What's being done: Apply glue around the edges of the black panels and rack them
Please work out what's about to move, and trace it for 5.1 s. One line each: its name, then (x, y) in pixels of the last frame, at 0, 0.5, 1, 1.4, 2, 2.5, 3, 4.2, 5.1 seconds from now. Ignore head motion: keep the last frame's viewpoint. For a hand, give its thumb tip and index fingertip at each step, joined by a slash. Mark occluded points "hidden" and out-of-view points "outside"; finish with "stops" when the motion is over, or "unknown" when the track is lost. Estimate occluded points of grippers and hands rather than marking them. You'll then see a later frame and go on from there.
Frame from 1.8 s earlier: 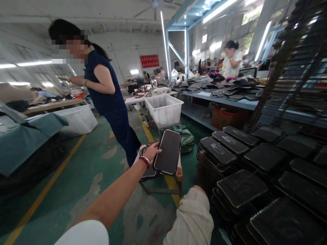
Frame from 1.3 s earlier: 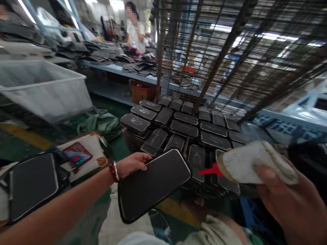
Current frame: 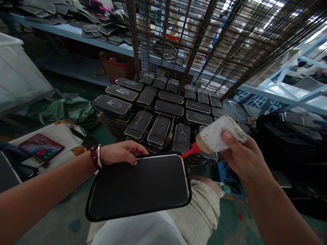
black rounded panel with pale edging: (139, 186) (139, 182) (139, 175) (143, 171) (145, 168) (147, 163) (150, 155) (153, 143) (139, 134)
white glue bottle with red nozzle: (218, 136) (219, 140) (226, 150) (229, 149) (212, 157) (196, 169) (187, 176) hidden (194, 169)
left hand: (136, 167)/(149, 161) (136, 163)/(149, 158) (134, 157)/(146, 151) (135, 155)/(144, 146) (137, 154)/(143, 146) (137, 153)/(143, 145) (140, 148)/(144, 142) (144, 147)/(142, 142) (140, 144)/(136, 139)
right hand: (223, 131)/(220, 128) (225, 136)/(221, 130) (234, 147)/(229, 138) (241, 146)/(236, 140) (220, 153)/(217, 152) (202, 165)/(204, 157) (193, 173)/(195, 160) unknown

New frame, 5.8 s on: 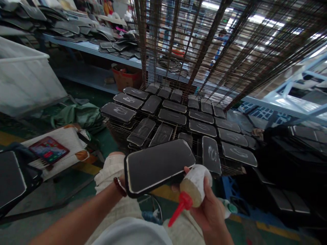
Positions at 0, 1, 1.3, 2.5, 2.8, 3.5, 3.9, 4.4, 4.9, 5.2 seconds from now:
black rounded panel with pale edging: (159, 165) (151, 190) (149, 186) (159, 178) (159, 173) (157, 161) (156, 158) (156, 156) (169, 177) (166, 174)
white glue bottle with red nozzle: (194, 186) (237, 154) (238, 159) (219, 178) (211, 187) (211, 198) (220, 197) (189, 196) (205, 162) (206, 171)
right hand: (204, 177)/(191, 171) (247, 157)/(243, 138) (246, 159)/(241, 143) (226, 175)/(225, 166) (218, 184)/(218, 173) (219, 197)/(223, 183) (226, 199)/(227, 189) (205, 192)/(203, 184) (207, 164)/(215, 157) (210, 169)/(213, 162)

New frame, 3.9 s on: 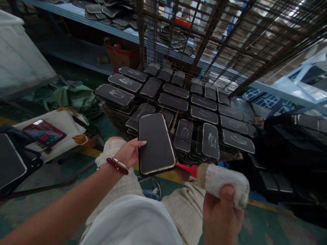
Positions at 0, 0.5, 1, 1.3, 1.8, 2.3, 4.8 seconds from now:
black rounded panel with pale edging: (156, 143) (155, 141) (170, 162) (167, 160) (166, 160) (166, 146) hidden
black rounded panel with pale edging: (10, 161) (10, 161) (10, 161) (10, 161) (10, 161) hidden outside
white glue bottle with red nozzle: (220, 182) (188, 179) (208, 148) (208, 157) (214, 158) (236, 152) hidden
left hand: (147, 143)/(151, 136) (149, 145)/(150, 137) (163, 160)/(166, 151) (160, 157)/(163, 148) (159, 155)/(163, 147) (159, 146)/(161, 140) outside
right hand: (226, 183)/(227, 174) (205, 177)/(203, 169) (210, 150)/(219, 143) (212, 155)/(215, 148) (217, 160)/(222, 148) (251, 151)/(238, 147) unknown

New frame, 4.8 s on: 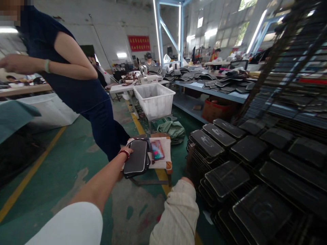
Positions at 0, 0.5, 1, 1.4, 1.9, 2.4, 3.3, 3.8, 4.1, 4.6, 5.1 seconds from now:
black rounded panel with pale edging: (136, 157) (157, 145) outside outside outside outside outside outside outside outside outside
left hand: (135, 146)/(133, 146) (148, 135)/(144, 126) outside/(276, 242) outside outside outside outside outside outside outside/(269, 244) (260, 242)/(262, 233)

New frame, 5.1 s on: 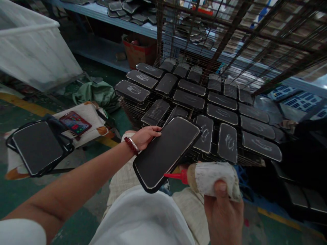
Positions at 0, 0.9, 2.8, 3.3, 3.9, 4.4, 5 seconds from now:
black rounded panel with pale edging: (166, 152) (171, 137) hidden hidden (175, 151) (170, 163) (169, 165)
white glue bottle with red nozzle: (211, 180) (241, 171) hidden hidden (222, 158) (299, 125) (283, 127)
left hand: (162, 136)/(164, 131) (158, 133)/(155, 130) unknown
right hand: (217, 180)/(217, 170) (249, 172)/(254, 164) unknown

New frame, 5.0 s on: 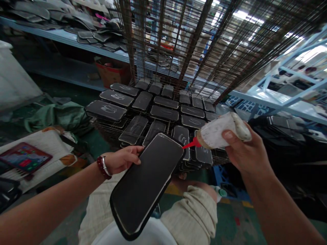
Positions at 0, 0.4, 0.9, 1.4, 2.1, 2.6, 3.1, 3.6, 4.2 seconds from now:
black rounded panel with pale edging: (148, 183) (149, 182) (151, 179) (152, 174) (152, 165) (151, 156) (160, 176) (158, 175) (160, 181)
white glue bottle with red nozzle: (221, 132) (222, 134) (214, 146) (206, 165) (205, 188) (196, 184) (191, 161) (195, 169) (195, 150)
left hand: (141, 164)/(150, 153) (142, 163)/(151, 153) (143, 162)/(154, 152) (143, 160)/(152, 152) (143, 157)/(151, 148) (141, 154)/(144, 145) (154, 166)/(158, 157) (153, 164)/(157, 155) (156, 166)/(160, 157)
right hand: (223, 133)/(226, 120) (226, 131)/(229, 125) (221, 142)/(219, 139) (212, 162)/(213, 155) (210, 188)/(212, 171) (207, 180)/(203, 172) (191, 162)/(200, 152) (196, 172)/(201, 156) (196, 155)/(204, 142)

